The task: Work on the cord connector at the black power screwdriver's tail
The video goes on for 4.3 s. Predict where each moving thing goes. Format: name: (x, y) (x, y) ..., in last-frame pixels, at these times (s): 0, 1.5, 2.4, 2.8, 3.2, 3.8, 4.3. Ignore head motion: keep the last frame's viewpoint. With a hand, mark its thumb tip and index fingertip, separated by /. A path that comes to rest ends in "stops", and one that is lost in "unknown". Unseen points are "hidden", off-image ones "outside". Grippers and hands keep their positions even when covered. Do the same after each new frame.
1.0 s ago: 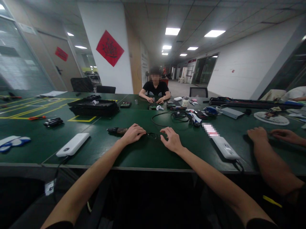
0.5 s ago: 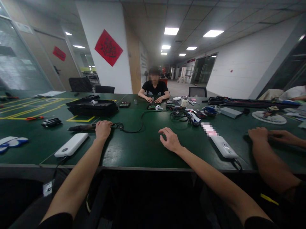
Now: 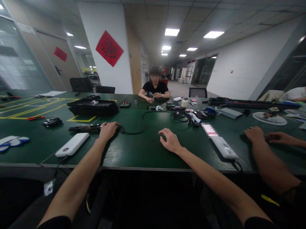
black corded power screwdriver: (92, 128) (134, 135) stops
left hand: (119, 127)/(118, 124) (153, 140)/(153, 132) (155, 141)/(157, 138) (155, 140)/(156, 138) stops

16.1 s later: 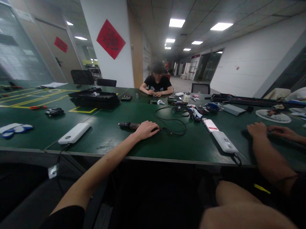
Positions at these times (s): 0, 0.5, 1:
right hand: (217, 130)/(215, 131) (161, 128)/(161, 124) (163, 131)/(162, 130)

